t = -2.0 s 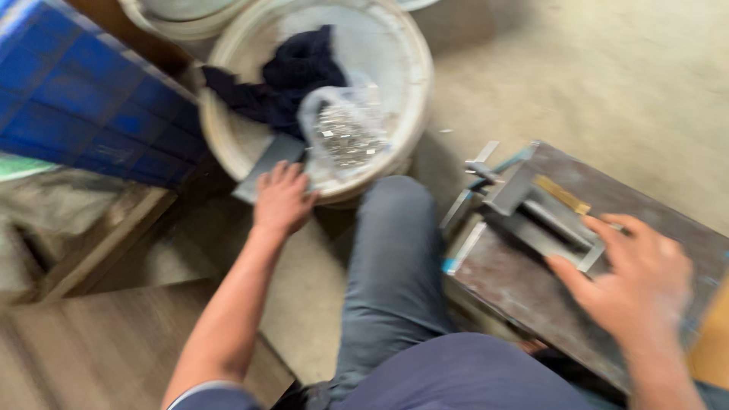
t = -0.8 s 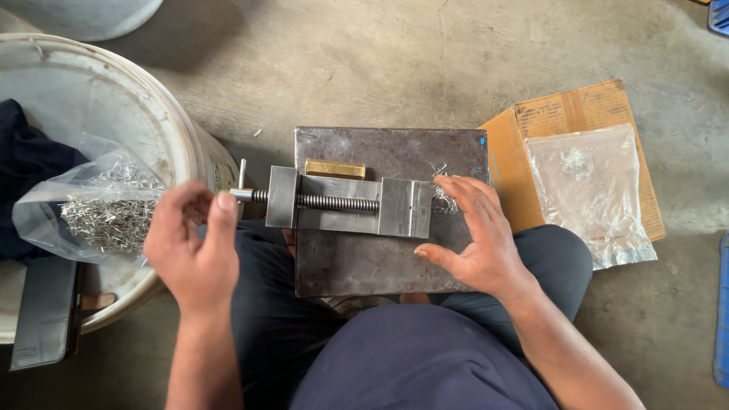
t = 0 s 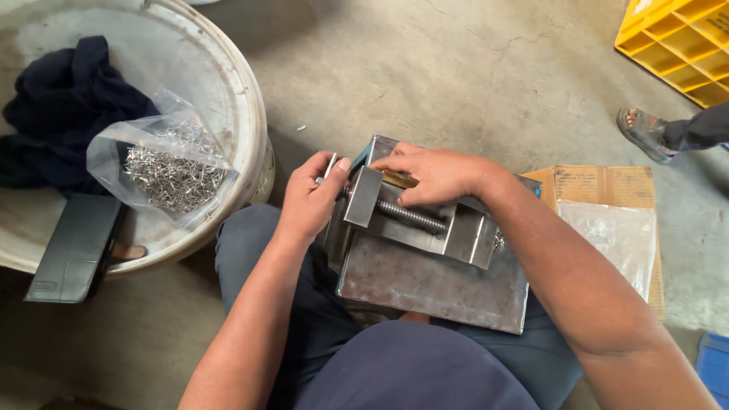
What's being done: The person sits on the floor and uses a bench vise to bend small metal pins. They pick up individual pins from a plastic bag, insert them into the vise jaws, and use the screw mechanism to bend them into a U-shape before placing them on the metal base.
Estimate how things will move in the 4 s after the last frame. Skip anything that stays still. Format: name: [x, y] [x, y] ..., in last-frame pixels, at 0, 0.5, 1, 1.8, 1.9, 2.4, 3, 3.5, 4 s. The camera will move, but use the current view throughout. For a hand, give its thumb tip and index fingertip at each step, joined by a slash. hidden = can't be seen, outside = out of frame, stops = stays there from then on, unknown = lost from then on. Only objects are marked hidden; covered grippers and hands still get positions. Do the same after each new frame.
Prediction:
brass bar: [398, 179] [400, 180] [533, 190] [534, 197] [557, 202] [547, 213] [545, 243] [545, 258] [553, 238]
left hand: [346, 163]/[348, 168] [340, 162]/[347, 166] [339, 151]/[334, 173] [335, 149]/[330, 171] [334, 149]/[330, 170] [333, 147]/[327, 171] [330, 144]/[328, 164] stops
right hand: [396, 199]/[361, 168] [392, 196]/[382, 176] [574, 135]/[549, 159] [527, 194]/[518, 186] [542, 200]/[532, 193] [529, 210]/[513, 202] [518, 235]/[499, 227] [515, 252]/[499, 241] [521, 234]/[510, 225]

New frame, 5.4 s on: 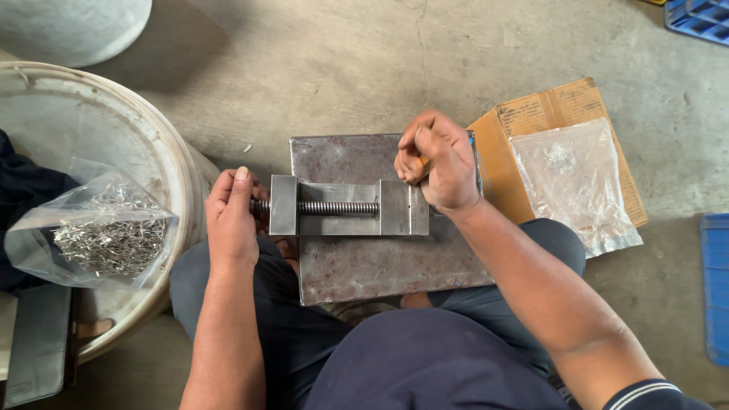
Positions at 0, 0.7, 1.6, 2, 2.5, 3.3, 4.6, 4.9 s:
brass bar: [423, 165] [324, 166] [340, 170] stops
steel screw vise: [345, 207] [345, 207] [351, 206] [349, 202] [352, 210] [352, 215] [325, 225] [325, 225]
left hand: [243, 170]/[257, 184] [242, 170]/[257, 191] [245, 163]/[261, 178] [245, 172]/[256, 175] [239, 203]/[226, 191] [232, 215]/[209, 191] [352, 216]/[407, 237] [359, 221]/[409, 240]
right hand: [423, 126]/[410, 139] [318, 180]/[315, 161] [407, 247]/[419, 174] [405, 247]/[416, 173] [403, 248]/[416, 172] [401, 246]/[412, 175] [414, 293]/[423, 238] [439, 257]/[435, 232]

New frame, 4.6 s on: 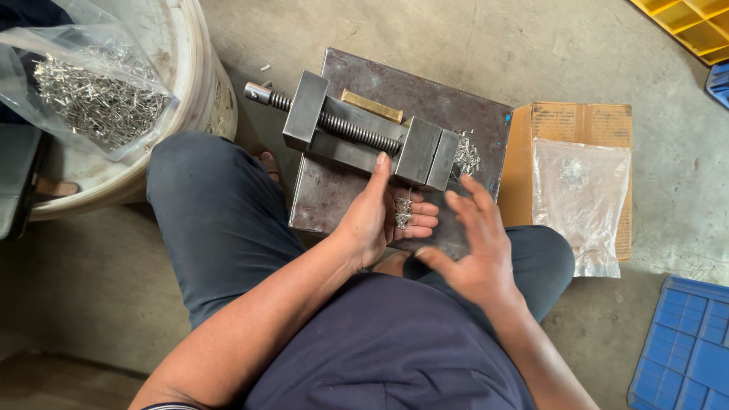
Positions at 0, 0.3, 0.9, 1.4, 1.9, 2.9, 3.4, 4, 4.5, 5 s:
steel screw vise: [367, 136] [367, 136] [367, 136] [367, 136] [367, 136] [367, 136] [367, 136] [367, 136] [376, 145] [372, 163]
bunch of small metal pins: [403, 212] [406, 217] [377, 220] [376, 216] [363, 216] hidden hidden hidden hidden hidden
left hand: [378, 156]/[424, 197] [383, 164]/[425, 201] [366, 175]/[396, 202] [370, 179]/[394, 201] [343, 173]/[378, 193] [14, 35]/[58, 69] [206, 64]/[203, 71] [247, 110]/[259, 110] [242, 100]/[253, 107] [262, 111]/[269, 124]
right hand: [421, 250]/[449, 197] [454, 224]/[456, 199] [424, 203]/[427, 196] [415, 199]/[413, 194] [402, 216]/[402, 206] [448, 207]/[454, 202] [469, 271]/[467, 258] [491, 237]/[490, 226] [464, 207]/[468, 197] [460, 204]/[459, 198]

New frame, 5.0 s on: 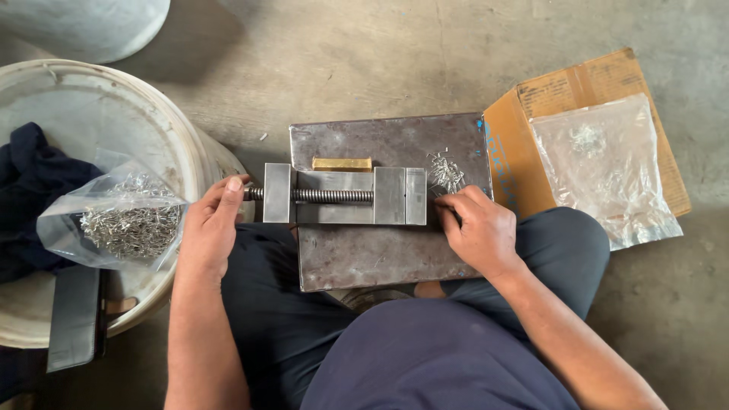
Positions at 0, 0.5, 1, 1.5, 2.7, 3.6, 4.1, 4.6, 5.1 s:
small metal pin: hidden [443, 201] [413, 171] [404, 178] [401, 182] [401, 182] [401, 182] [401, 182] hidden
small metal pin: hidden hidden hidden hidden hidden [424, 235] [413, 239] [414, 250] [404, 188]
left hand: [234, 182]/[249, 188] [235, 183]/[245, 180] [238, 183]/[246, 179] [237, 183]/[244, 177] [410, 259]/[399, 244] [425, 253]/[419, 240] [418, 247]/[416, 248] [415, 257]/[408, 257] [403, 260]/[402, 261]
right hand: [442, 206]/[439, 201] [454, 201]/[452, 198] [424, 174]/[425, 168] [411, 181]/[410, 176] [444, 203]/[443, 200] [430, 231]/[430, 234] [419, 234]/[420, 233] [423, 247]/[427, 243] [412, 188]/[417, 184]

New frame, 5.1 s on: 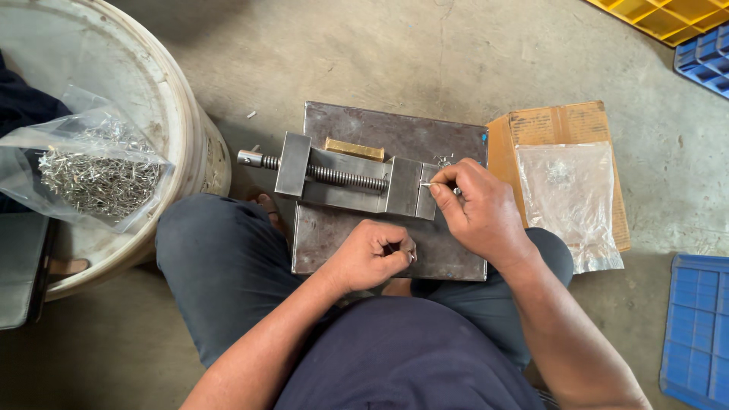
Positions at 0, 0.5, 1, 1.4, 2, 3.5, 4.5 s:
small metal pin: hidden hidden hidden [431, 216] [420, 180] hidden hidden
small metal pin: hidden hidden hidden hidden hidden [422, 248] [421, 178]
left hand: [407, 257]/[405, 258] [405, 259]/[400, 260] [412, 248]/[413, 242] [419, 252]/[413, 232] [417, 249]/[412, 238] [425, 255]/[414, 255] [421, 258]/[419, 242]
right hand: [435, 186]/[439, 183] [443, 217]/[443, 212] [420, 242]/[420, 236] [442, 220]/[445, 215] [429, 181]/[430, 177] [429, 251]/[428, 250] [427, 177]/[429, 172]

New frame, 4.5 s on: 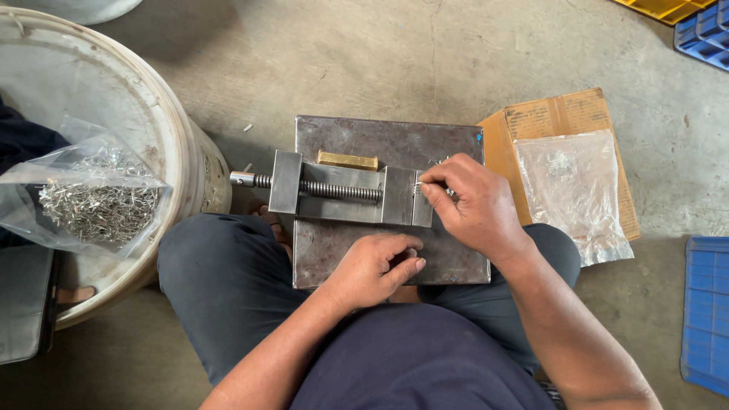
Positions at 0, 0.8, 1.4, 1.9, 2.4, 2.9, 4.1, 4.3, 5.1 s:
small metal pin: hidden hidden hidden [449, 232] [421, 257] [422, 187] hidden hidden hidden
small metal pin: hidden hidden hidden hidden hidden hidden [449, 230] [449, 230] [429, 252]
left hand: [422, 265]/[419, 248] [423, 257]/[419, 241] [423, 257]/[421, 240] [425, 260]/[424, 236] [418, 261]/[412, 263] [420, 266]/[418, 251] [421, 264]/[418, 249] [420, 263]/[418, 248] [422, 263]/[422, 244]
right hand: [425, 183]/[427, 179] [456, 219]/[456, 211] [452, 220]/[453, 214] [455, 235]/[455, 235] [425, 257]/[422, 246] [434, 189]/[436, 183] [449, 203]/[449, 192] [461, 233]/[461, 226] [435, 252]/[432, 253]

